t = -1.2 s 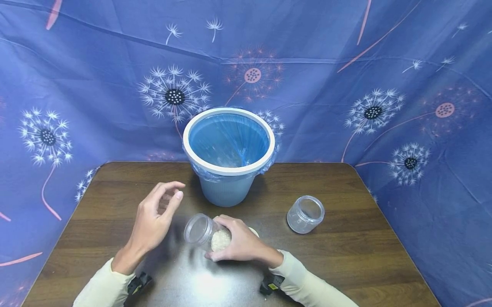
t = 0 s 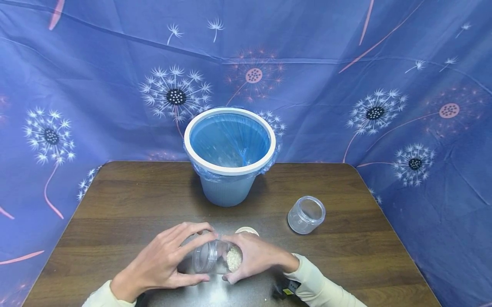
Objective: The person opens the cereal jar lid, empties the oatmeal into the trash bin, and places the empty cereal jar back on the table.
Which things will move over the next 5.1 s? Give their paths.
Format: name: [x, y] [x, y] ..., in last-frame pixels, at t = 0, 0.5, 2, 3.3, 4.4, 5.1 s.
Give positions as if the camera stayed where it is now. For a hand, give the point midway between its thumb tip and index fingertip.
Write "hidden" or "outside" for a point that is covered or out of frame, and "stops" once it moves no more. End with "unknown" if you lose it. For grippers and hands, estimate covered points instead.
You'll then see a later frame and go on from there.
clear jar with oatmeal: [220, 258] [219, 256] [212, 258] [211, 254] [211, 252] [209, 246]
clear round jar lid: [204, 256] [202, 254] [198, 255] [198, 250] [199, 248] [197, 242]
left hand: [217, 259] [217, 261] [211, 254] [208, 247] [206, 246] [204, 236]
right hand: [224, 269] [224, 268] [211, 273] [210, 267] [210, 267] [210, 259]

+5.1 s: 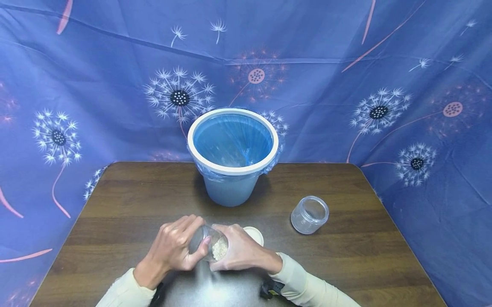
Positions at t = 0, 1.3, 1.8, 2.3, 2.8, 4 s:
clear jar with oatmeal: [212, 245] [210, 235] [210, 233] [213, 233] [215, 241] [212, 244]
clear round jar lid: [200, 240] [197, 230] [196, 229] [199, 228] [200, 236] [196, 238]
left hand: [208, 235] [202, 225] [201, 223] [211, 224] [213, 235] [208, 237]
right hand: [214, 258] [214, 244] [215, 240] [215, 244] [214, 255] [210, 262]

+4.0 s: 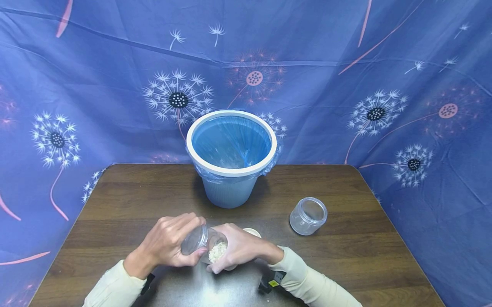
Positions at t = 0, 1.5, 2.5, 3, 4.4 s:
clear jar with oatmeal: [211, 246] [209, 237] [207, 229] [208, 228] [213, 245]
clear round jar lid: [194, 240] [194, 232] [191, 225] [191, 225] [194, 242]
left hand: [207, 238] [201, 228] [198, 220] [203, 222] [207, 243]
right hand: [209, 264] [211, 248] [215, 232] [218, 230] [211, 261]

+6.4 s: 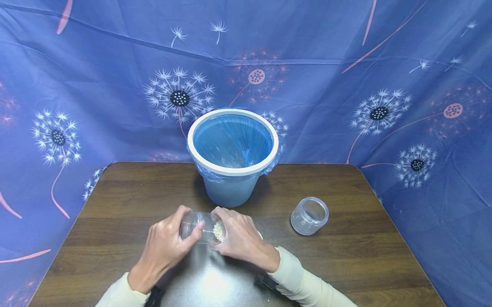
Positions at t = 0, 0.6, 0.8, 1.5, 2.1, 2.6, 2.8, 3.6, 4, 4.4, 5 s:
clear jar with oatmeal: [208, 229] [213, 231] [215, 235] [215, 239] [215, 240] [215, 240] [215, 239] [215, 240] [215, 239] [221, 237] [232, 232]
clear round jar lid: [190, 226] [196, 227] [200, 231] [198, 237] [198, 239] [198, 237] [196, 237] [191, 236] [187, 234] [183, 230] [177, 236]
left hand: [199, 223] [211, 226] [213, 234] [211, 239] [210, 240] [208, 239] [208, 239] [204, 235] [200, 229] [197, 224] [186, 234]
right hand: [215, 234] [217, 240] [216, 244] [214, 251] [216, 254] [215, 254] [215, 253] [216, 254] [219, 254] [223, 251] [231, 245]

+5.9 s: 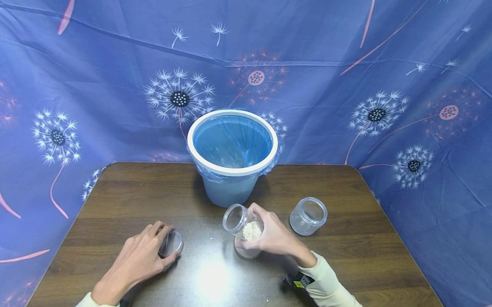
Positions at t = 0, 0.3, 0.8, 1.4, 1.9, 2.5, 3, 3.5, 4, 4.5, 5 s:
clear jar with oatmeal: [244, 225] [246, 223] [248, 221] [253, 218] [260, 218] [268, 214] [274, 206] [281, 191] [284, 177] [285, 162] [285, 156]
left hand: [178, 242] [177, 243] [178, 244] [181, 238] [182, 216] [179, 191] [182, 154] [191, 134] [198, 132] stops
right hand: [244, 236] [245, 234] [248, 232] [254, 227] [263, 228] [270, 224] [273, 213] [283, 197] [287, 182] [287, 166] [289, 158]

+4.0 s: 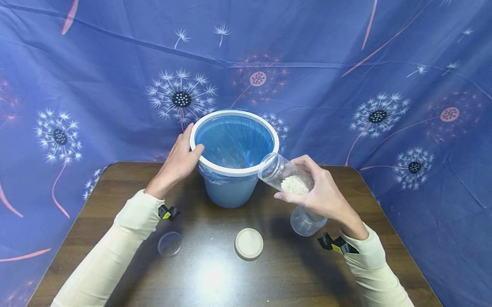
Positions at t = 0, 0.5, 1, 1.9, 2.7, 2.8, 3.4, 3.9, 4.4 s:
clear jar with oatmeal: [285, 177] [286, 163] [286, 156] [284, 147] [283, 144] [283, 144] [281, 142] [279, 141] [277, 141]
right hand: [288, 182] [288, 167] [291, 158] [293, 147] [292, 144] [292, 144] [291, 142] [289, 141] [287, 139]

